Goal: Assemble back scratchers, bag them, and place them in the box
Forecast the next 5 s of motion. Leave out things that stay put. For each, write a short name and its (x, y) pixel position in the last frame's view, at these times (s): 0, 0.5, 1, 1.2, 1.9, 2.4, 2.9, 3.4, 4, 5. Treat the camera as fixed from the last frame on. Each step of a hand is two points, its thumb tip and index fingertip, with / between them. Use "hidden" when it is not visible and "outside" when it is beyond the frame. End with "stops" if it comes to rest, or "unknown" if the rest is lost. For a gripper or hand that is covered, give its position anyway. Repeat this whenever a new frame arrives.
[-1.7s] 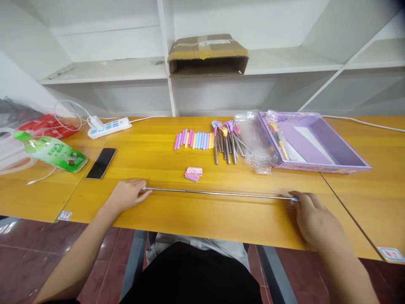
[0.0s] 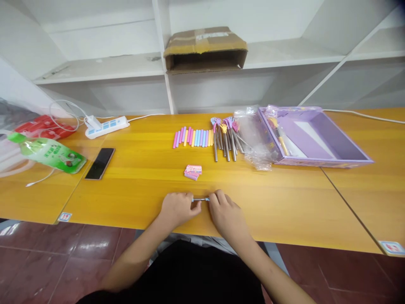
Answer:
blue telescopic back scratcher: (201, 199) (199, 199) (219, 194) (217, 197) (219, 193) (208, 192) (192, 164) (173, 149) (188, 156) (201, 164)
clear plastic bag: hidden hidden hidden hidden hidden hidden hidden (258, 142) (243, 139) (221, 193)
left hand: (197, 202)/(188, 203) (191, 201)/(181, 204) (145, 194)/(137, 198) (147, 195)/(140, 199) (169, 197)/(162, 198) (197, 196)/(191, 196) (187, 168)/(187, 172) (174, 157)/(174, 152) (191, 165)/(194, 167) (201, 177)/(199, 187)
right hand: (214, 201)/(213, 204) (228, 201)/(218, 196) (311, 198)/(300, 191) (297, 202)/(290, 196) (268, 195)/(266, 188) (233, 192)/(227, 188) (234, 148)/(233, 147) (263, 144)/(265, 147) (225, 150)/(223, 150) (198, 165)/(200, 164)

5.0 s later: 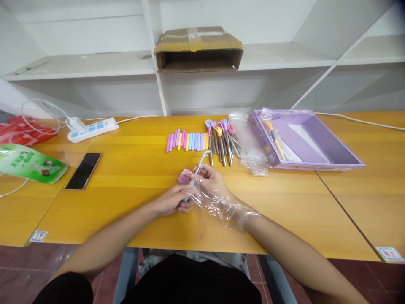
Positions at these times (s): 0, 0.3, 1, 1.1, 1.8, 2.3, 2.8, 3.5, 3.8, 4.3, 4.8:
blue telescopic back scratcher: (197, 172) (226, 162) (201, 177) (201, 176) (199, 177) (188, 174) (173, 169) (169, 160) (171, 161) (178, 163) (176, 167)
clear plastic bag: (218, 205) (174, 164) (161, 162) (160, 162) (169, 164) (173, 165) (160, 160) (169, 160) (170, 158) (174, 158) (171, 159)
left hand: (196, 187)/(194, 198) (179, 163)/(189, 175) (155, 153)/(160, 159) (157, 153)/(162, 160) (175, 164)/(171, 162) (175, 165)/(173, 164) (180, 169)/(181, 170) (184, 172)/(185, 170) (188, 176)/(191, 174) (194, 190)/(196, 184) (195, 192)/(194, 190)
right hand: (193, 173)/(196, 171) (226, 156)/(217, 150) (200, 179)/(192, 179) (200, 178)/(193, 179) (198, 179)/(197, 185) (195, 184)/(192, 175) (195, 182)/(196, 177) (194, 196)/(189, 183) (194, 192)/(189, 193) (193, 185)/(194, 179) (194, 183)/(199, 185)

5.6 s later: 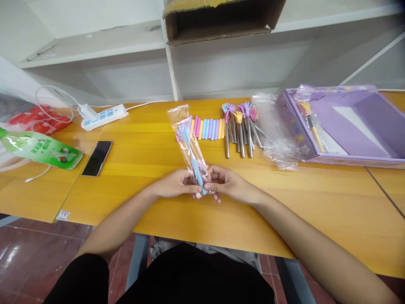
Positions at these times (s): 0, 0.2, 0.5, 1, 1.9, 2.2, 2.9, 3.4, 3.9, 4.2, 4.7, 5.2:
blue telescopic back scratcher: (193, 159) (191, 186) (189, 202) (202, 237) (202, 240) (202, 241) (206, 240) (208, 241) (207, 244) stops
clear plastic bag: (190, 152) (187, 177) (187, 196) (203, 231) (203, 233) (203, 235) (207, 233) (208, 235) (207, 237) stops
pink label card: (198, 170) (198, 170) (198, 170) (203, 166) (204, 179) (203, 177) (202, 177) (199, 178) (197, 185) (195, 189) stops
left hand: (204, 192)/(207, 187) (183, 155)/(188, 152) (182, 153)/(181, 154) (207, 179)/(205, 182) (208, 176)/(210, 188) (197, 166)/(210, 181) (203, 173)/(212, 178) (202, 172)/(213, 182) (204, 178)/(205, 186) (204, 176)/(207, 187) (204, 177)/(203, 188) (201, 173)/(209, 186)
right hand: (205, 187)/(210, 182) (204, 221)/(203, 210) (204, 238)/(205, 225) (206, 170)/(211, 170) (211, 178)/(214, 176) (209, 177)/(212, 175) (209, 177)/(207, 174) (208, 179)/(207, 175) (207, 186)/(204, 182) (209, 189)/(201, 187) (207, 197)/(196, 189) (208, 190)/(203, 181)

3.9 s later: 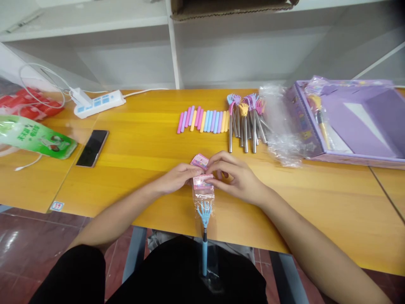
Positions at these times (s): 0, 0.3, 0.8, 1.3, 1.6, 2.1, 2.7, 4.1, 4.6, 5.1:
blue telescopic back scratcher: (205, 237) (204, 238) (204, 238) (204, 238) (202, 238) (206, 239) (205, 239) (332, 123) stops
clear plastic bag: (205, 231) (205, 232) (204, 233) (204, 233) (203, 233) (206, 234) (206, 234) (332, 121) stops
pink label card: (203, 182) (202, 187) (201, 189) (201, 190) (201, 194) (204, 192) (207, 194) hidden hidden hidden
left hand: (206, 173)/(206, 181) (206, 171)/(208, 181) (206, 172)/(204, 183) (203, 167)/(209, 181) (208, 192)/(214, 191) (211, 196)/(212, 184) (206, 222)/(213, 196) (195, 160)/(202, 162) (194, 157)/(197, 160) (178, 129)/(179, 123)
right hand: (209, 181)/(206, 177) (211, 185)/(203, 183) (208, 192)/(198, 184) (210, 185)/(205, 175) (210, 200)/(210, 194) (205, 193)/(218, 199) (218, 210)/(222, 212) (347, 109)/(351, 107) (265, 127)/(263, 126) (249, 133)/(251, 139)

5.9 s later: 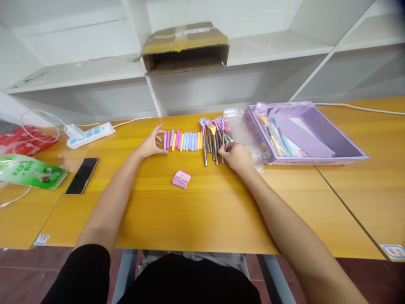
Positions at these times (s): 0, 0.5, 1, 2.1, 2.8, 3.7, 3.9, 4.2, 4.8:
purple handle sleeve: (165, 141) (173, 174) (170, 179) (171, 182) (160, 172) (162, 178) (162, 178) (162, 179) (169, 173)
purple claw metal rod: (223, 141) (230, 129) (213, 163) (208, 163) (193, 160) (189, 169) (188, 169) (189, 170) (192, 166)
left hand: (168, 153)/(164, 125) (173, 173)/(181, 166) (175, 179)/(182, 172) (176, 184)/(182, 176) (166, 172)/(170, 169) (166, 179)/(171, 175) (166, 180)/(171, 175) (165, 180)/(170, 175) (166, 175)/(170, 172)
right hand: (221, 148)/(224, 153) (225, 141)/(226, 150) (207, 158)/(205, 166) (204, 165)/(194, 168) (227, 154)/(221, 145) (214, 167)/(207, 164) (213, 167)/(206, 165) (212, 168)/(206, 166) (218, 163)/(213, 161)

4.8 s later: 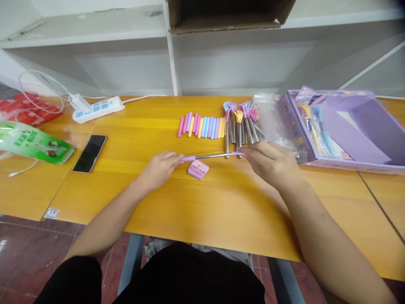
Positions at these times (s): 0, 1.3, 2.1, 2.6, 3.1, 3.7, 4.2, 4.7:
purple handle sleeve: (184, 160) (184, 161) (161, 187) (138, 189) (138, 185) (150, 198) (183, 201) (183, 203)
purple claw metal rod: (219, 155) (210, 162) (237, 192) (259, 200) (247, 197) (236, 200) (210, 203) (211, 205)
left hand: (182, 162)/(185, 159) (183, 165)/(187, 162) (147, 190)/(171, 183) (143, 192)/(150, 181) (141, 189)/(143, 183) (151, 201)/(155, 194) (185, 205)/(189, 200) (186, 208)/(192, 201)
right hand: (246, 154)/(238, 152) (224, 161)/(221, 161) (312, 203)/(304, 193) (388, 215)/(381, 205) unknown

